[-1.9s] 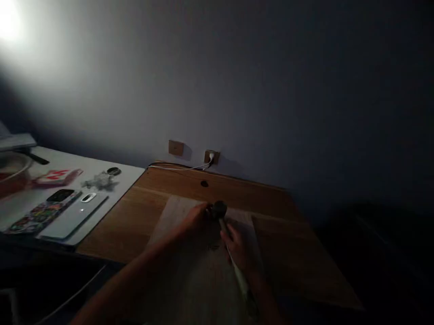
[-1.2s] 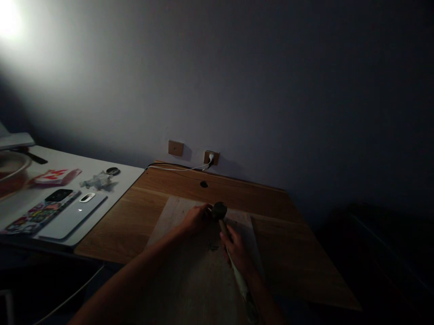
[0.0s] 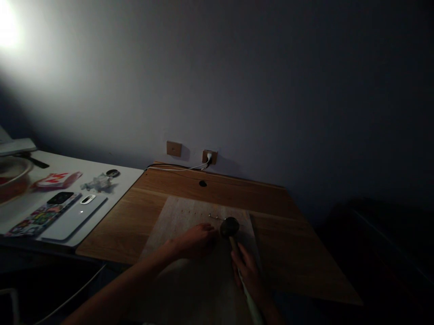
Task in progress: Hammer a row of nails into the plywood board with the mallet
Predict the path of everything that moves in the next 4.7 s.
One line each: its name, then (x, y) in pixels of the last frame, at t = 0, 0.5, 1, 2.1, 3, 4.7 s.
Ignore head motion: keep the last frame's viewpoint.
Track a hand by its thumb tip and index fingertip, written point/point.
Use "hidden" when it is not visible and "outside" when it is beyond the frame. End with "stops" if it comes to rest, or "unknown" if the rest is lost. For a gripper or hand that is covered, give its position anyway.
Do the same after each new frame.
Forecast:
mallet with pale handle: (241, 266) (240, 267) (240, 267) hidden (224, 245) (240, 267)
left hand: (212, 245)/(215, 247) (196, 213)/(204, 211) (196, 212)/(207, 211) (198, 217)/(205, 206) (199, 214)/(204, 207) (202, 235)/(205, 237)

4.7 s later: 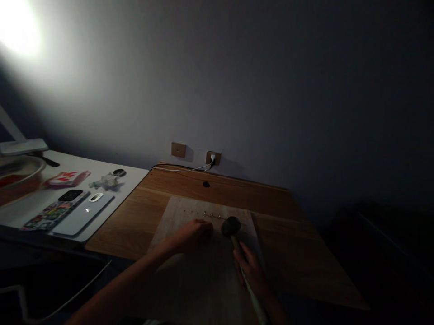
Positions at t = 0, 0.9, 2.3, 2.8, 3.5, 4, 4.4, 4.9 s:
mallet with pale handle: (243, 266) (243, 266) (216, 243) (225, 248) (244, 265) stops
left hand: (206, 234)/(209, 236) (193, 213)/(198, 213) (193, 212)/(199, 206) (194, 213)/(199, 205) (213, 237)/(212, 239) (192, 213)/(195, 215) (189, 209)/(191, 213) (187, 211)/(191, 211)
right hand: (235, 247)/(232, 243) (235, 249)/(236, 243) (203, 222)/(204, 227) (214, 228)/(214, 232) (235, 246)/(233, 242) stops

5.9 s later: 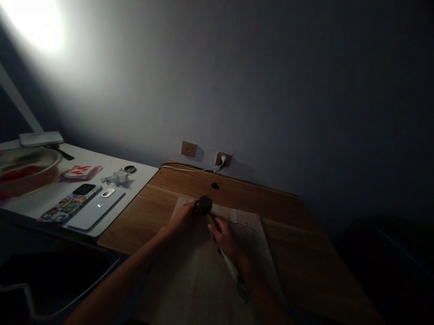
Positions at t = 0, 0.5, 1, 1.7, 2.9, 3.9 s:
mallet with pale handle: (221, 244) (219, 245) (252, 270) (254, 273) (253, 273) (213, 244)
left hand: (196, 213)/(202, 204) (196, 213)/(203, 204) (215, 238)/(218, 232) (206, 228)/(209, 230) (190, 212)/(192, 214) (192, 211)/(195, 205)
right hand: (207, 223)/(210, 229) (207, 225)/(210, 231) (241, 251)/(240, 247) (246, 255)/(242, 249) (245, 255)/(243, 249) (201, 222)/(202, 228)

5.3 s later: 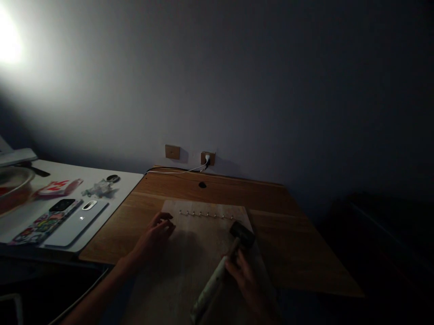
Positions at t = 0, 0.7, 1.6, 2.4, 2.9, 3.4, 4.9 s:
mallet with pale handle: (225, 265) (217, 252) stops
plywood board: (201, 262) (199, 258) (227, 250) (277, 245) (268, 243) (215, 242) (201, 252)
left hand: (172, 227)/(172, 229) (150, 238)/(156, 230) (194, 248)/(197, 233) (251, 271)/(252, 254) (235, 263)/(239, 251) (177, 246)/(185, 242) (178, 203)/(181, 204)
right hand: (228, 260)/(226, 249) (243, 272)/(237, 259) (271, 263)/(271, 254) (339, 276)/(342, 270) (331, 272)/(338, 271) unknown

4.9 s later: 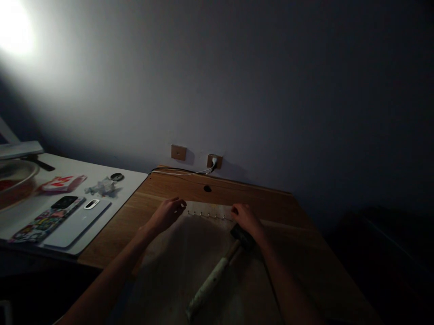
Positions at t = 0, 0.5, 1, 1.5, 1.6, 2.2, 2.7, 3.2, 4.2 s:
left hand: (184, 208)/(187, 208) (188, 209)/(187, 211) (187, 214)/(189, 214) (186, 202)/(183, 206) (188, 204)/(186, 208) (191, 214)/(194, 216) (193, 202)/(193, 208) (199, 216)/(202, 212) unknown
right hand: (229, 212)/(230, 214) (231, 201)/(232, 209) (223, 212)/(225, 213) (217, 208)/(221, 215) (215, 211)/(218, 217) (217, 209)/(218, 212) (209, 209)/(212, 214) (210, 213)/(209, 212) (203, 217)/(196, 214)

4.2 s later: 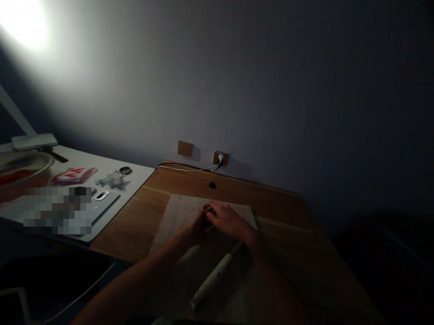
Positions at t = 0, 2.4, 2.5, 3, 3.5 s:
mallet with pale handle: (224, 261) (224, 261) (224, 261) (224, 261) (239, 266)
plywood board: (208, 257) (167, 229) (172, 232) (212, 252) (217, 256)
bunch of loose nails: (207, 219) (169, 217) stops
right hand: (208, 213)/(201, 210) (204, 258)/(199, 245) (210, 255)/(206, 245) (267, 264)/(263, 259) (242, 267)/(240, 252)

